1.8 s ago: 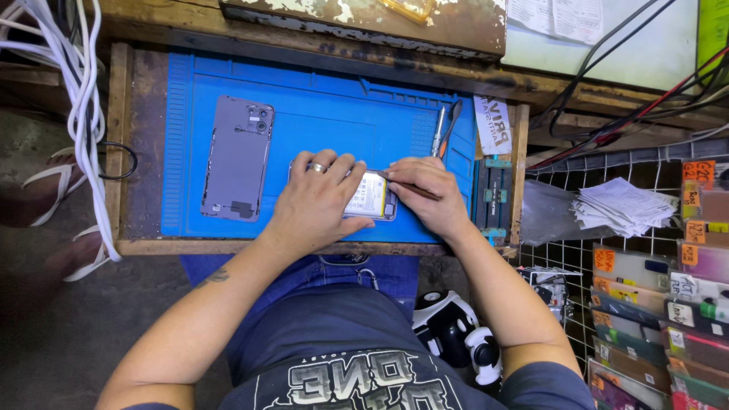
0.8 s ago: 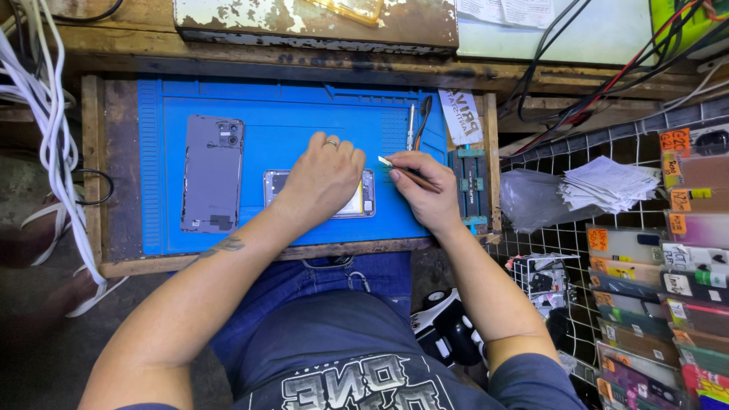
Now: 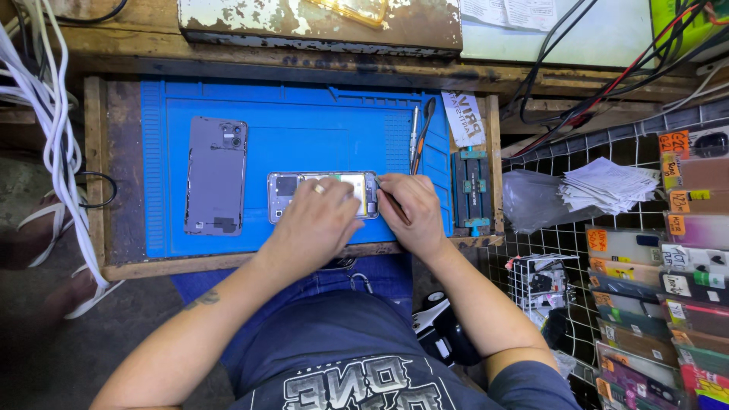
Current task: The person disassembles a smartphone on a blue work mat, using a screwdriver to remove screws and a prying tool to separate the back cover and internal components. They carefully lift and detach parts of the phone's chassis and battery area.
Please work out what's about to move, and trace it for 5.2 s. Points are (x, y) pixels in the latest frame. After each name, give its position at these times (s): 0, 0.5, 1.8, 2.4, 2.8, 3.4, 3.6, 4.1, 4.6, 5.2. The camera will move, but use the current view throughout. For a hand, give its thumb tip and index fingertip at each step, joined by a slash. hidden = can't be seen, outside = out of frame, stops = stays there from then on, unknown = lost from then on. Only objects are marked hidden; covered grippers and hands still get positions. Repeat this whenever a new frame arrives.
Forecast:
left hand: (362, 228)/(355, 207) (360, 227)/(357, 169) (360, 227)/(359, 169) (362, 222)/(359, 169) (362, 225)/(359, 168) (362, 223)/(358, 167) (362, 222)/(358, 169) (361, 224)/(358, 180) (355, 230)/(357, 172) (347, 232)/(343, 176)

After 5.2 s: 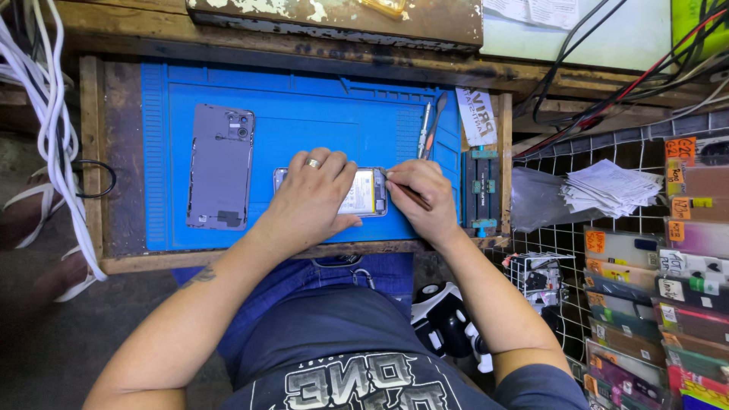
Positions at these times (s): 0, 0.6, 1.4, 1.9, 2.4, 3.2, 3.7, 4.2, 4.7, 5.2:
brown-handled prying blade tool: (408, 191) (408, 192) (404, 190) (415, 181) (416, 177) (413, 190) (421, 183) (361, 174) (333, 178) (332, 181)
left hand: (354, 228)/(353, 171) (356, 227)/(355, 169) (355, 228)/(353, 170) (379, 170)/(375, 168) (385, 174)/(371, 159) (322, 189)/(307, 191) (293, 252)/(284, 245) (287, 224)/(273, 186) (287, 225)/(269, 191) (286, 224)/(269, 194)
right hand: (388, 186)/(391, 180) (390, 183)/(393, 177) (385, 184)/(388, 178) (398, 174)/(398, 165) (399, 168)/(394, 153) (394, 178)/(389, 164) (404, 174)/(405, 159) (341, 176)/(340, 166) (318, 181)/(318, 172) (314, 180)/(314, 174)

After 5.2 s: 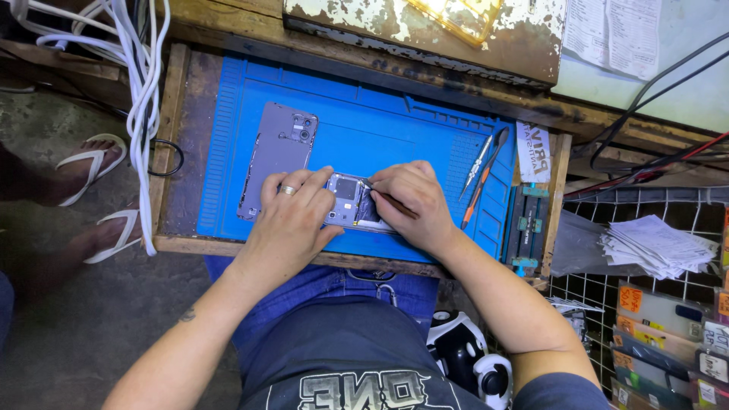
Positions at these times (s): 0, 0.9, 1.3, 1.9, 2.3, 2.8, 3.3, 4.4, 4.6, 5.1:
brown-handled prying blade tool: (391, 199) (388, 198) (394, 193) (381, 186) (383, 183) (383, 176) (374, 149) (357, 141) (371, 154) (392, 180)
left hand: (338, 233)/(329, 202) (339, 232)/(328, 208) (339, 231)/(326, 203) (336, 228)/(327, 196) (334, 190)/(333, 175) (333, 169)/(330, 165) (325, 159)/(320, 151) (308, 139)/(303, 135) (321, 159)/(316, 139) (333, 219)/(333, 160)
right hand: (373, 195)/(376, 190) (369, 196)/(372, 193) (376, 194)/(378, 191) (367, 190)/(365, 182) (364, 187)/(364, 177) (364, 178)/(362, 166) (356, 150)/(356, 139) (344, 149)/(342, 138) (356, 160)/(356, 150) (374, 184)/(374, 176)

